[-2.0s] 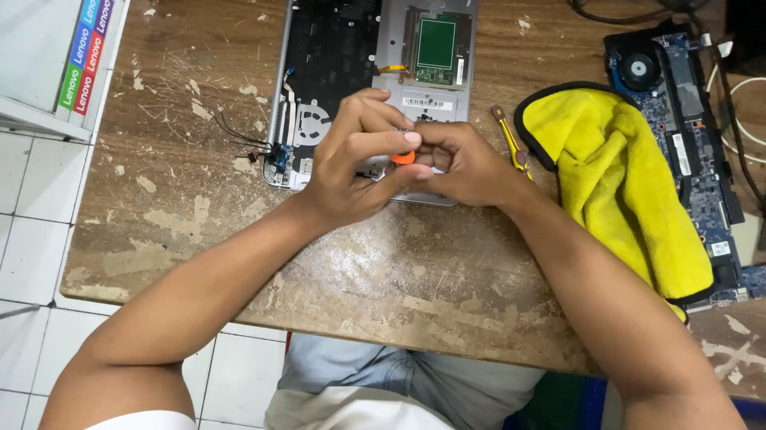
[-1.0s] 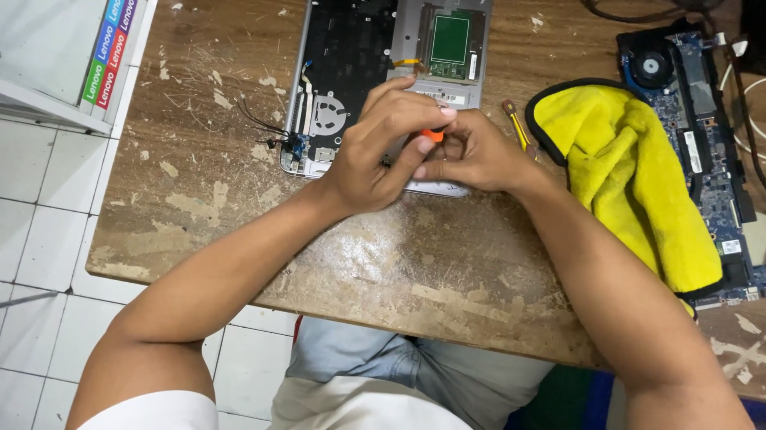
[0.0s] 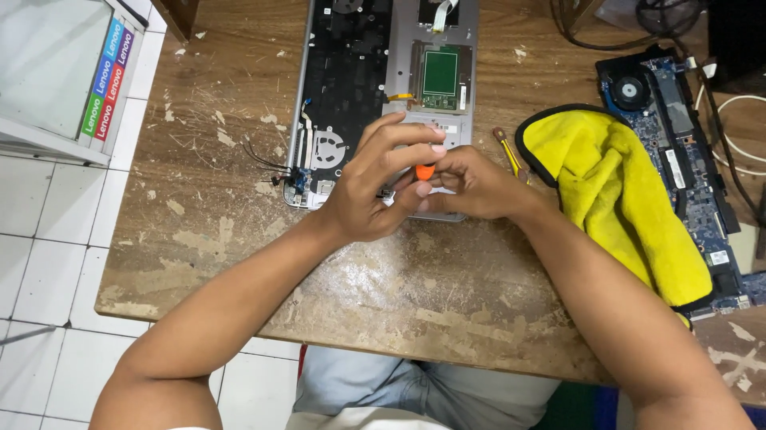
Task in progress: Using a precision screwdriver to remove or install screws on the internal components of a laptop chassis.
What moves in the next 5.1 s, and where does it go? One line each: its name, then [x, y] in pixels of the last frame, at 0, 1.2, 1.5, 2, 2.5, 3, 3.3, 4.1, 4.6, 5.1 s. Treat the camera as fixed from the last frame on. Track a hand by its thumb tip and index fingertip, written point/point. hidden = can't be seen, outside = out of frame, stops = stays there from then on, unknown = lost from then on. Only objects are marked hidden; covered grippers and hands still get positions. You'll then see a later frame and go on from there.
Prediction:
orange and black precision screwdriver: [425, 171] [422, 175] [422, 173] [420, 175] [421, 175] [422, 173] [422, 175] [422, 176] stops
left hand: [431, 190]/[443, 153] [420, 196]/[439, 156] [419, 196]/[439, 153] [409, 188]/[439, 156] [412, 190]/[439, 158] [418, 181]/[440, 157] [415, 182]/[439, 154] [420, 180]/[437, 161] [423, 199]/[440, 169] [443, 197]/[436, 162]
right hand: [413, 207]/[398, 183] [423, 200]/[405, 187] [416, 200]/[404, 176] [406, 209]/[396, 177] [400, 199]/[414, 189] [402, 190]/[415, 186] [411, 201]/[411, 185] [415, 202]/[404, 196] [416, 204]/[398, 187] [415, 202]/[401, 190]

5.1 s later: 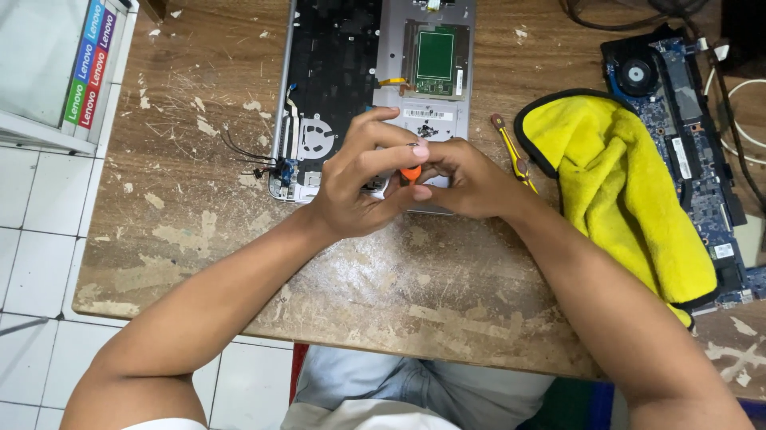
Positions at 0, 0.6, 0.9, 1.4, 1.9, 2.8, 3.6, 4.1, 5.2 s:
left hand: [435, 191]/[427, 153] [410, 192]/[433, 156] [406, 190]/[433, 150] [398, 190]/[428, 145] [399, 189]/[428, 145] stops
right hand: [406, 195]/[391, 182] [405, 198]/[390, 178] [397, 191]/[400, 164] [388, 191]/[394, 158] [403, 178]/[388, 164] [404, 189]/[393, 159] [410, 195]/[386, 164] [396, 200]/[390, 183] [405, 187]/[396, 168]

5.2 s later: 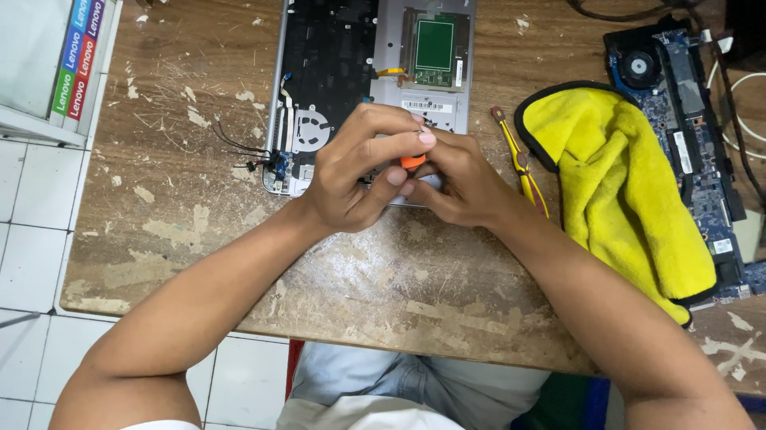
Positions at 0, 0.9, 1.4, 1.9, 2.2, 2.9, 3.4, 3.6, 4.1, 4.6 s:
left hand: [401, 177]/[433, 142] [397, 162]/[429, 139] [418, 169]/[431, 148] [412, 175]/[431, 141] [420, 174]/[434, 152] [407, 170]/[433, 141] [437, 180]/[438, 162] [438, 186]/[434, 162] [421, 175]/[435, 150] [421, 174]/[437, 147]
right hand: [404, 180]/[395, 161] [395, 188]/[399, 169] [406, 193]/[397, 188] [409, 191]/[389, 179] [406, 195]/[395, 184] [407, 191]/[391, 188] [408, 197]/[406, 192] [401, 199]/[406, 185] [405, 192]/[390, 183] [407, 191]/[390, 178]

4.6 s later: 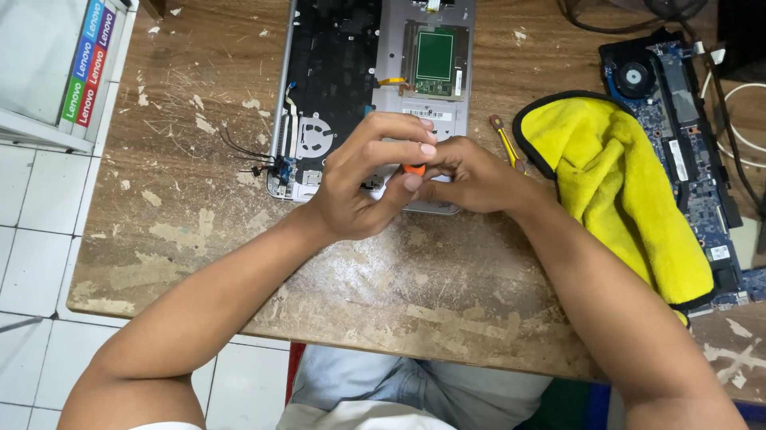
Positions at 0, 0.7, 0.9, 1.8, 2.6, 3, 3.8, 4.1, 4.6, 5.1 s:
orange and black precision screwdriver: [414, 168] [417, 168] [416, 168] [410, 160] [421, 176] [409, 174] [410, 184] [419, 176] [409, 168] [409, 179]
left hand: [420, 179]/[436, 153] [418, 177]/[436, 152] [417, 179]/[436, 152] [410, 167]/[426, 139] [418, 181]/[434, 166] [430, 179]/[426, 154] [438, 187]/[432, 169] [417, 180]/[436, 163] [413, 178]/[429, 152] [432, 185]/[427, 163]
right hand: [407, 196]/[391, 184] [393, 188]/[401, 171] [393, 183]/[406, 171] [401, 191]/[396, 174] [407, 205]/[404, 194] [411, 192]/[405, 199] [403, 200]/[408, 196] [411, 198]/[406, 198] [418, 192]/[401, 190] [408, 198]/[417, 184]

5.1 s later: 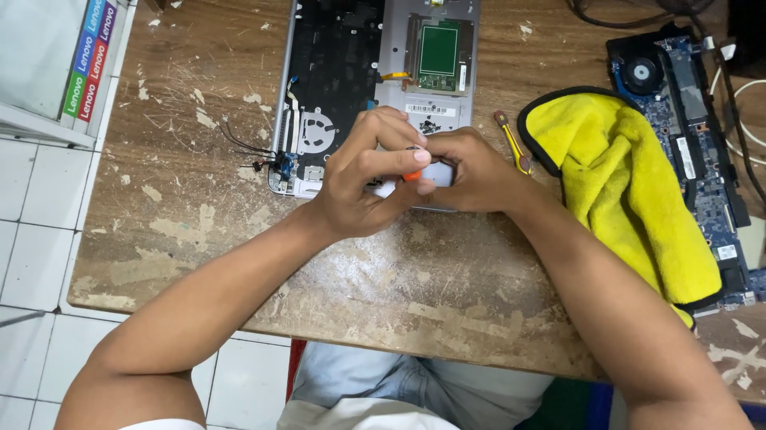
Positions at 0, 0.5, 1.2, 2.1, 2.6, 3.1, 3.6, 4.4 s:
left hand: [435, 182]/[431, 159] [438, 183]/[437, 164] [409, 183]/[440, 163] [410, 177]/[438, 164] [437, 184]/[434, 165] [435, 195]/[437, 157] [421, 179]/[431, 147] [420, 185]/[439, 158]
right hand: [411, 195]/[419, 181] [403, 189]/[410, 180] [398, 198]/[407, 180] [387, 195]/[405, 178] [396, 182]/[403, 185] [400, 198]/[399, 176] [404, 189]/[396, 179] [400, 190]/[403, 167]

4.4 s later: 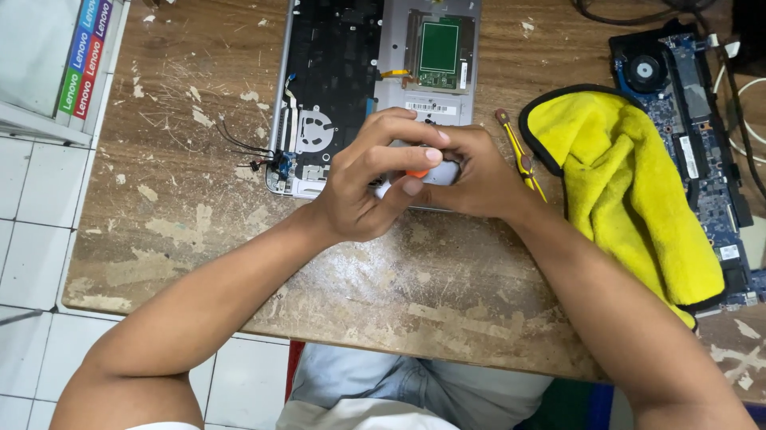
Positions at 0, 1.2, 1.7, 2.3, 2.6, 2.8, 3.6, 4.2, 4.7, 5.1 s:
left hand: [421, 186]/[441, 158] [392, 172]/[372, 167] [393, 183]/[367, 174] [393, 182]/[367, 175] [394, 182]/[367, 176] [396, 183]/[368, 176] [396, 182]/[373, 167] stops
right hand: [401, 190]/[403, 166] [400, 189]/[421, 114] [402, 189]/[419, 146] [399, 191]/[416, 153] [405, 186]/[426, 139] [412, 187]/[433, 140] [408, 199]/[425, 146] [397, 195]/[400, 156] [403, 195]/[410, 152] [413, 192]/[421, 141]

